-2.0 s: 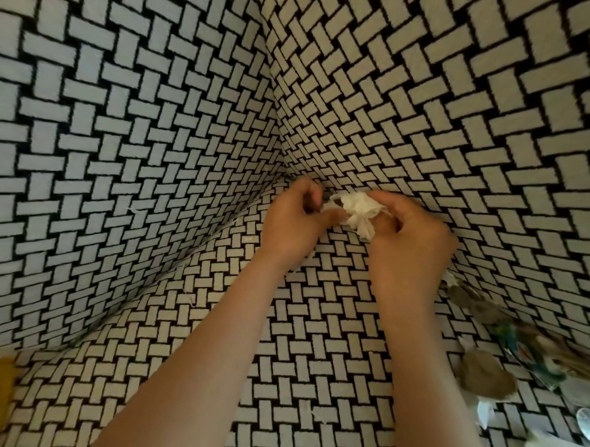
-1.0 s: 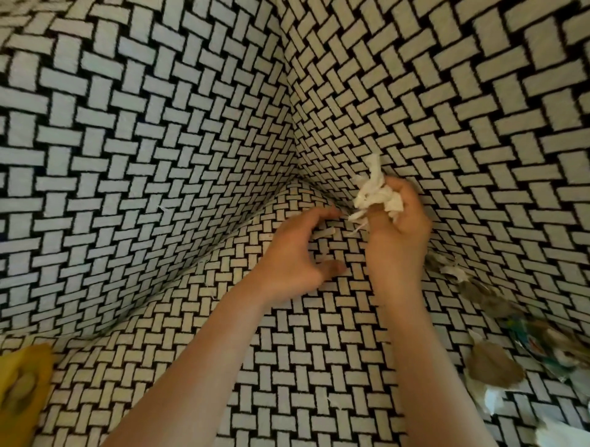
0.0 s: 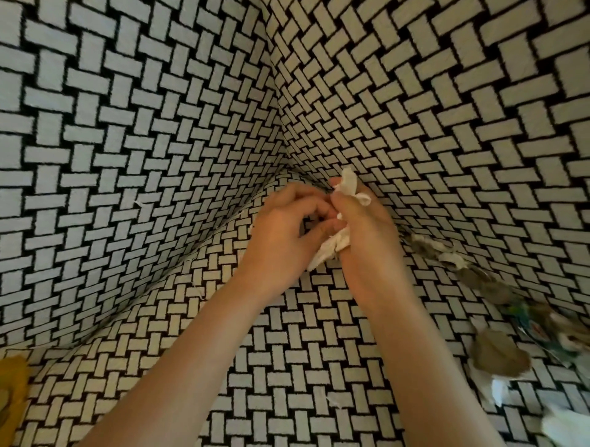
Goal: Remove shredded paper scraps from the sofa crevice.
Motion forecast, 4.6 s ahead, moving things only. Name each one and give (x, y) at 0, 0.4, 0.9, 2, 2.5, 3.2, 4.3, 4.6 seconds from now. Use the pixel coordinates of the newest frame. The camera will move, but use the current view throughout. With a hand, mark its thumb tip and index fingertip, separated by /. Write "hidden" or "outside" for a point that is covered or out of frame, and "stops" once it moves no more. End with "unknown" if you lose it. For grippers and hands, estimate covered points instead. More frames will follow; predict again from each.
bunch of shredded white paper: (343, 217) (331, 209) (366, 198) (353, 207) (369, 199) hidden hidden hidden
left hand: (344, 219)/(343, 216) (328, 194)/(341, 181) (340, 195)/(334, 194) (312, 232)/(318, 219) (320, 215)/(314, 203) (338, 213)/(362, 219) (383, 206)/(346, 196) (375, 215)/(355, 196)
right hand: (332, 188)/(323, 175) (326, 206)/(311, 201) (380, 174)/(362, 200) (344, 203)/(319, 184) (356, 193)/(344, 172) (340, 173)/(310, 190) (369, 228)/(367, 200) (364, 227)/(363, 218)

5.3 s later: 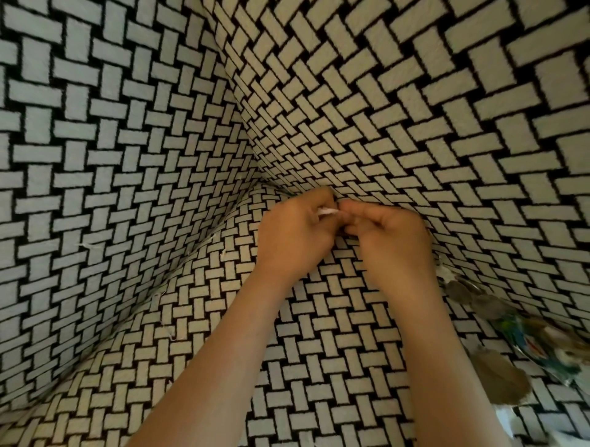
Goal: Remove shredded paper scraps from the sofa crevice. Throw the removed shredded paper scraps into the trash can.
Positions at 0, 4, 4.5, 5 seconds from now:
bunch of shredded white paper: (326, 212) outside outside outside
left hand: (351, 209)/(343, 221) outside outside outside

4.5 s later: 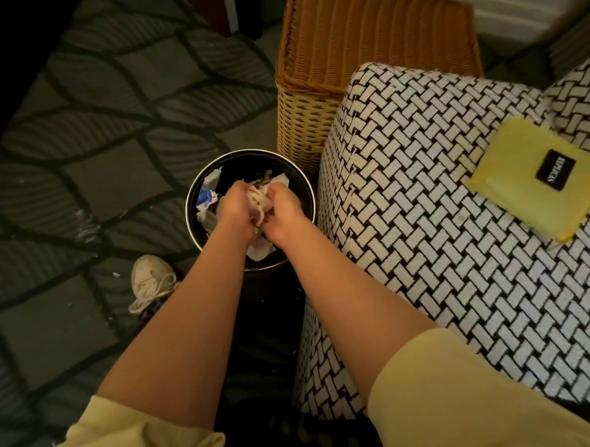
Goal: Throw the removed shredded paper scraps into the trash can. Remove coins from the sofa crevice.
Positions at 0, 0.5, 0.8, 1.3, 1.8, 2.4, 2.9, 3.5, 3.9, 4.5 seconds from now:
bunch of shredded white paper: (259, 203) (285, 238) (285, 238) (285, 238) hidden hidden hidden hidden hidden hidden
left hand: (252, 187)/(265, 187) (247, 190)/(251, 188) (331, 155)/(348, 150) outside outside outside outside outside outside outside

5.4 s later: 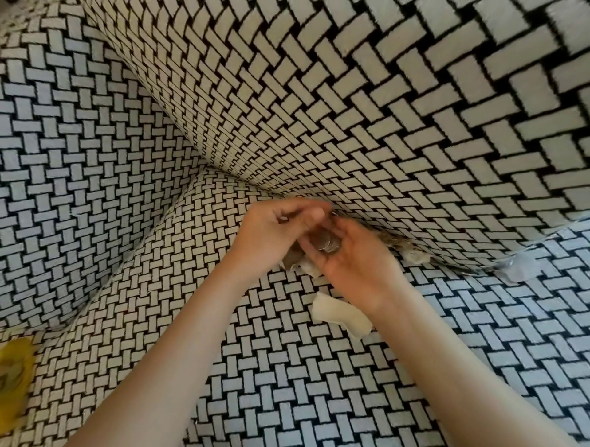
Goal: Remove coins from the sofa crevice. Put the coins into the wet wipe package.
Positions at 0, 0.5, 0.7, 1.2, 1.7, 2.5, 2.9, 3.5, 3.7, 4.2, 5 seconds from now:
handful of silver coins: (325, 242) hidden hidden hidden hidden (355, 255) (337, 245) (249, 270) (179, 297) (47, 357) (6, 368)
yellow wet wipe package: (14, 382) (14, 382) (14, 382) (14, 382) (14, 382) (14, 382) (14, 382) (14, 382) (14, 382) (14, 382) outside
left hand: (324, 211)/(333, 201) (347, 231)/(334, 205) (352, 216)/(337, 211) (341, 218)/(348, 218) (371, 257)/(374, 240) (337, 212)/(347, 214) (334, 236)/(334, 229) (248, 257)/(254, 242) (178, 285)/(182, 268) (23, 335)/(33, 317) outside
right hand: (327, 216)/(307, 206) (364, 232)/(356, 215) (363, 232)/(357, 216) (361, 229)/(356, 218) (351, 222)/(322, 207) (354, 229)/(351, 234) (349, 218)/(325, 214) (257, 240)/(218, 244) (173, 277)/(138, 280) (26, 354)/(14, 347) outside

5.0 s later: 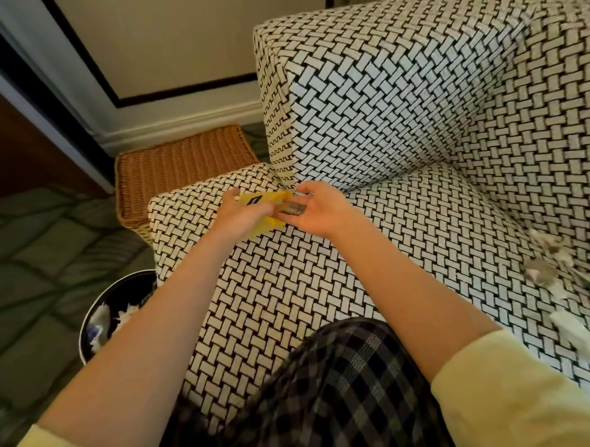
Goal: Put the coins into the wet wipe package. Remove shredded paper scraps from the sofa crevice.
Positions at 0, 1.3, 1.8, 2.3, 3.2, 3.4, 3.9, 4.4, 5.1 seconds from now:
yellow wet wipe package: (262, 210) (279, 233) (264, 226) stops
left hand: (276, 208)/(241, 188) (296, 202)/(289, 182) (428, 196)/(441, 189) (516, 235)/(532, 227) (569, 260)/(510, 200) (563, 260)/(510, 206) (562, 257)/(520, 220) (560, 259)/(516, 222) (561, 258)/(558, 256)

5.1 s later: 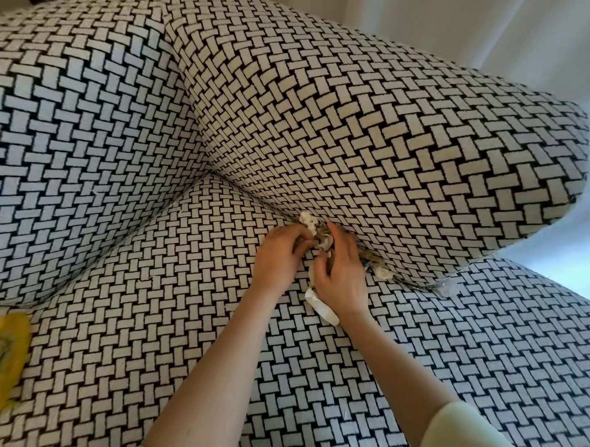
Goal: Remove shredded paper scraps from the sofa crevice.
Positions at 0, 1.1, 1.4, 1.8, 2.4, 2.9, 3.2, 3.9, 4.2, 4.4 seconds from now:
yellow wet wipe package: (11, 358) (11, 358) (11, 358) (11, 358) outside outside stops
small white paper scrap: (323, 240) (232, 276) (193, 286) (182, 286) (182, 286) (185, 289) (187, 291) (237, 287) (260, 284) (277, 283)
left hand: (311, 238)/(312, 235) (224, 267)/(218, 253) (121, 274)/(141, 258) (25, 354)/(32, 328) outside (96, 304)/(125, 281) (159, 306)/(164, 285) (263, 286)/(275, 280) (275, 272)/(280, 275) (268, 251)/(286, 270)
right hand: (321, 250)/(328, 221) (237, 264)/(227, 267) (189, 264)/(183, 258) (28, 362)/(19, 364) (0, 374)/outside (134, 295)/(121, 289) (208, 286)/(192, 273) (282, 326)/(296, 252) (289, 273)/(288, 235) (316, 271)/(299, 251)

